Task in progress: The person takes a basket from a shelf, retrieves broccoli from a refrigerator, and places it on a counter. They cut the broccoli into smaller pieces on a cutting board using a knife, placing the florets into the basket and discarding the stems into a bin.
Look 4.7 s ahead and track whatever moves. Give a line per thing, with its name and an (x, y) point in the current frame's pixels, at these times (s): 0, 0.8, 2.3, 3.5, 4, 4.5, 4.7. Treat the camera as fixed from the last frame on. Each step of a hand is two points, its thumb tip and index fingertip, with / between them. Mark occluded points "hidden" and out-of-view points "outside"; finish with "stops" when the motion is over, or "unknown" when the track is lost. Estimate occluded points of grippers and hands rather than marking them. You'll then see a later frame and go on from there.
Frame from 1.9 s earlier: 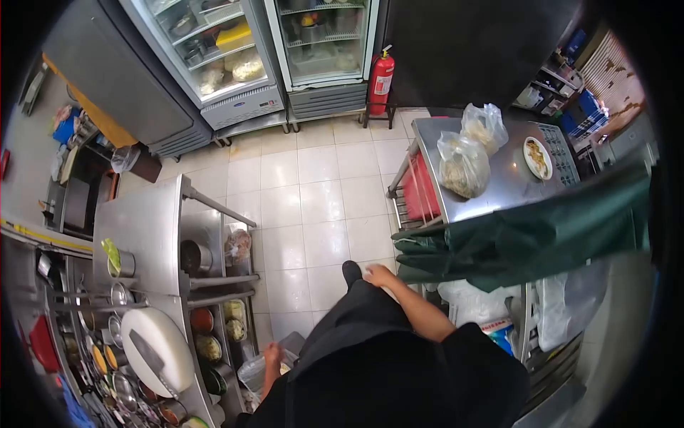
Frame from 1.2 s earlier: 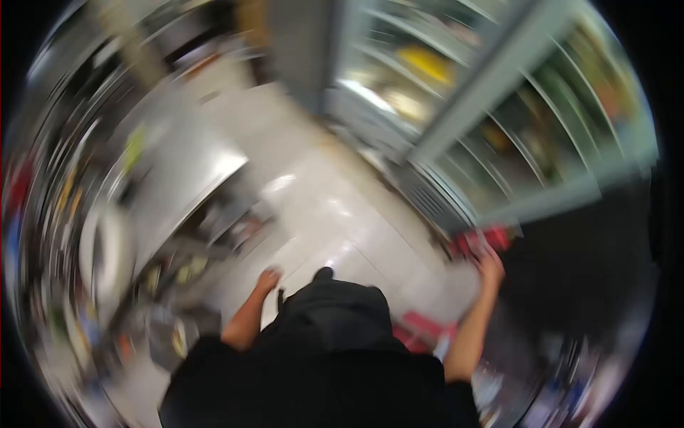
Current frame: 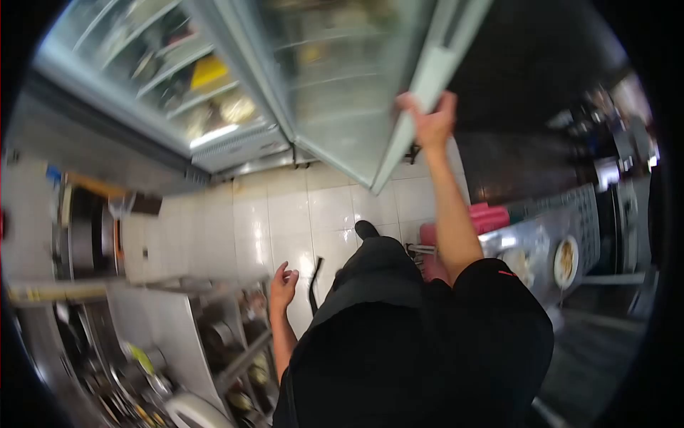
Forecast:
glass refrigerator door: (347, 75) (191, 141) (204, 141) stops
white basket of cut broccoli: hidden (325, 92) (350, 125) (348, 114) (348, 112) (349, 93) (345, 79)
small knotted plastic bag of greens: hidden hidden (366, 158) (370, 123) (368, 129) (362, 150) (362, 150)
left hand: (298, 272)/(287, 261) (244, 215)/(236, 224) (328, 172)/(329, 164) (325, 169)/(326, 162) (325, 169)/(325, 162) (328, 147)/(322, 143) (325, 134)/(306, 138)
right hand: (406, 99)/(429, 97) (329, 111)/(330, 116) (385, 170)/(404, 154) (387, 121)/(389, 121) (387, 134)/(388, 125) (374, 163)/(369, 162) (358, 132)/(356, 132)

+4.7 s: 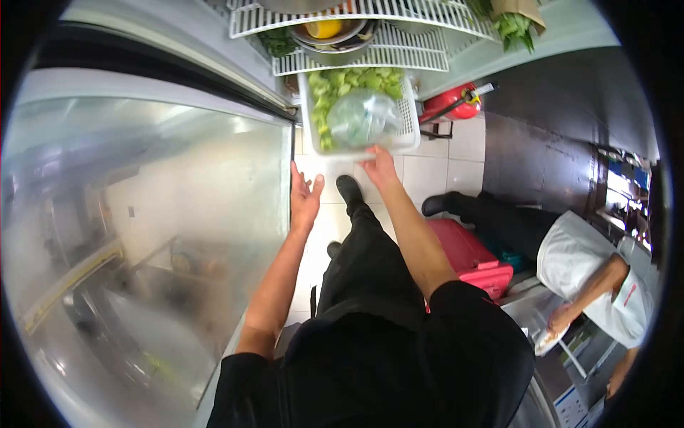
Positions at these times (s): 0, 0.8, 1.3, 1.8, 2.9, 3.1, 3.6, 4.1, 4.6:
white basket of cut broccoli: (359, 107) (344, 167) hidden hidden hidden hidden hidden hidden hidden
chef's knife with yellow handle: hidden hidden (252, 424) (252, 424) (252, 424) (250, 421) outside (353, 400) (351, 400)
left hand: (320, 179)/(292, 168) (343, 339)/(332, 321) (330, 374)/(327, 367) (352, 384)/(355, 381) (358, 423)/(361, 419) (364, 408)/(367, 404) (357, 405)/(360, 400) (358, 394)/(360, 391) (364, 389)/(366, 388)
right hand: (370, 148)/(366, 145) (349, 256)/(351, 251) (334, 296)/(335, 292) (297, 351)/(297, 347) outside/(256, 426) (253, 422)/(247, 419) (262, 427)/(260, 425) (352, 399)/(351, 397) (349, 399)/(347, 398)

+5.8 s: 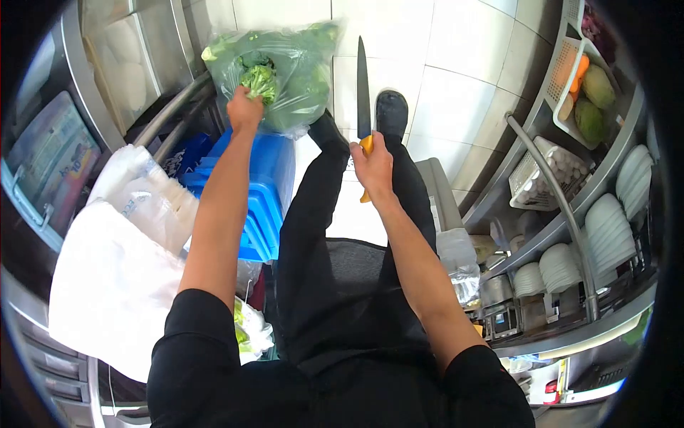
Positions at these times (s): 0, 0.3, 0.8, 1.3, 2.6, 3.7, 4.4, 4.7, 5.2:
chef's knife with yellow handle: (364, 118) (395, 142) (562, 328) (557, 385) (553, 391) (554, 398) (564, 376) (562, 391) (572, 377)
broccoli head: (258, 80) (238, 91) outside hidden (595, 354) (600, 358) (592, 367) (602, 361) (603, 364)
left hand: (259, 97)/(244, 91) (232, 124)/(229, 110) unknown
right hand: (356, 144)/(370, 136) (383, 170)/(395, 158) (530, 342)/(540, 322) (549, 386)/(548, 379) (540, 393)/(542, 388) (542, 402)/(545, 395) (555, 378)/(557, 371) (546, 397)/(549, 388) (563, 378)/(563, 373)

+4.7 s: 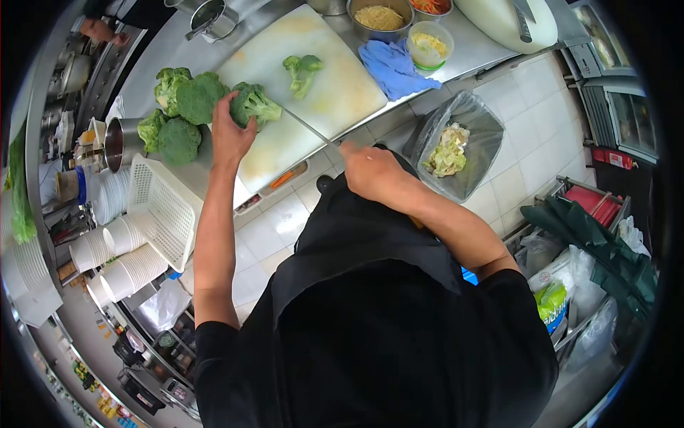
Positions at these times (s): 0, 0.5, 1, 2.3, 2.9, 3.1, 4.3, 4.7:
chef's knife with yellow handle: (329, 142) (315, 133) (324, 141) (314, 148) (302, 150) (303, 149) (314, 153) (305, 153)
broccoli head: (252, 106) (245, 98) (254, 97) (244, 107) (240, 107) (242, 105) (242, 120) (242, 118)
left hand: (254, 119)/(237, 93) (252, 113)/(245, 81) (258, 112)/(249, 80) (246, 123)/(224, 103) (247, 119)/(229, 95) (248, 118)/(233, 91) (242, 136)/(228, 109) (244, 131)/(226, 106)
right hand: (357, 166)/(355, 156) (334, 151)/(335, 145) (344, 162)/(343, 152) (332, 164)/(331, 156) (325, 169)/(324, 158) (322, 167)/(324, 158) (339, 170)/(333, 156) (330, 171)/(328, 161)

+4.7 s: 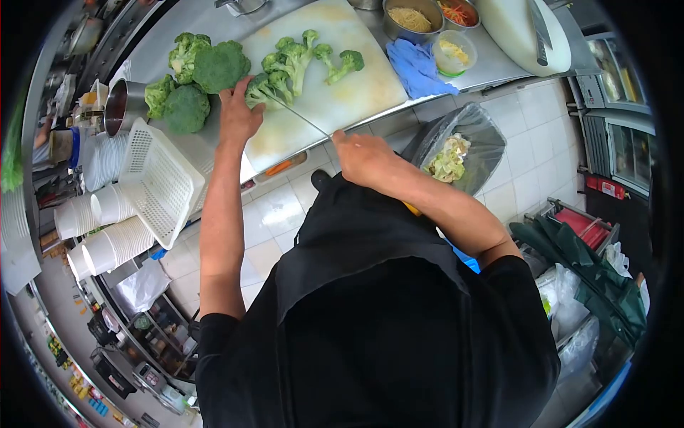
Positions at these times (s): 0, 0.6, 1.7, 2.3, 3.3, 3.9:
chef's knife with yellow handle: (326, 135) (326, 134) (331, 136) (323, 140) (325, 142) (313, 151)
broccoli head: (262, 92) (265, 91) (257, 101) (258, 104) (254, 114) (252, 118)
left hand: (261, 106)/(248, 76) (265, 104)/(247, 80) (256, 115)/(245, 92) (261, 118)/(245, 95) (257, 122)/(245, 107) (256, 126)/(245, 108)
right hand: (349, 155)/(348, 146) (349, 153)/(346, 143) (356, 154)/(349, 142) (349, 159)/(346, 148) (349, 158)/(344, 144) (341, 167)/(340, 163)

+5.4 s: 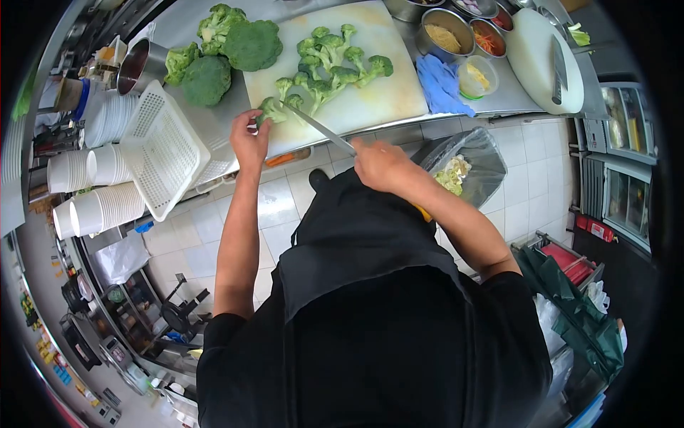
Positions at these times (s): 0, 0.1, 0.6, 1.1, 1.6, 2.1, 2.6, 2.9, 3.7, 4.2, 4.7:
chef's knife with yellow handle: (342, 143) (338, 147) (332, 147) (349, 147) (340, 153) (339, 156) (326, 153) (344, 140) (330, 133) (337, 143) (337, 139)
broccoli floret: hidden hidden (256, 115) (263, 127) (268, 127) (257, 125) (135, 141) stops
broccoli floret: hidden hidden hidden (284, 88) (284, 88) (284, 88) (286, 87) (279, 110) (276, 118) (197, 125) (158, 161)
left hand: (267, 123)/(260, 111) (270, 120)/(263, 110) (269, 117)/(264, 107) (271, 136)/(260, 135) (281, 132)/(266, 124) (267, 130)/(250, 125) (275, 99)/(278, 78) (276, 119)/(269, 110) (278, 124)/(267, 117) (214, 121)/(193, 112) (277, 91)/(278, 72)
right hand: (362, 158)/(362, 149) (362, 165)/(361, 155) (354, 164)/(350, 153) (363, 160)/(360, 147) (371, 180)/(348, 144) (368, 177)/(344, 146) (346, 164)/(320, 139) (375, 172)/(354, 140) (368, 161)/(339, 133) (363, 164)/(340, 138) (360, 158)/(341, 132)

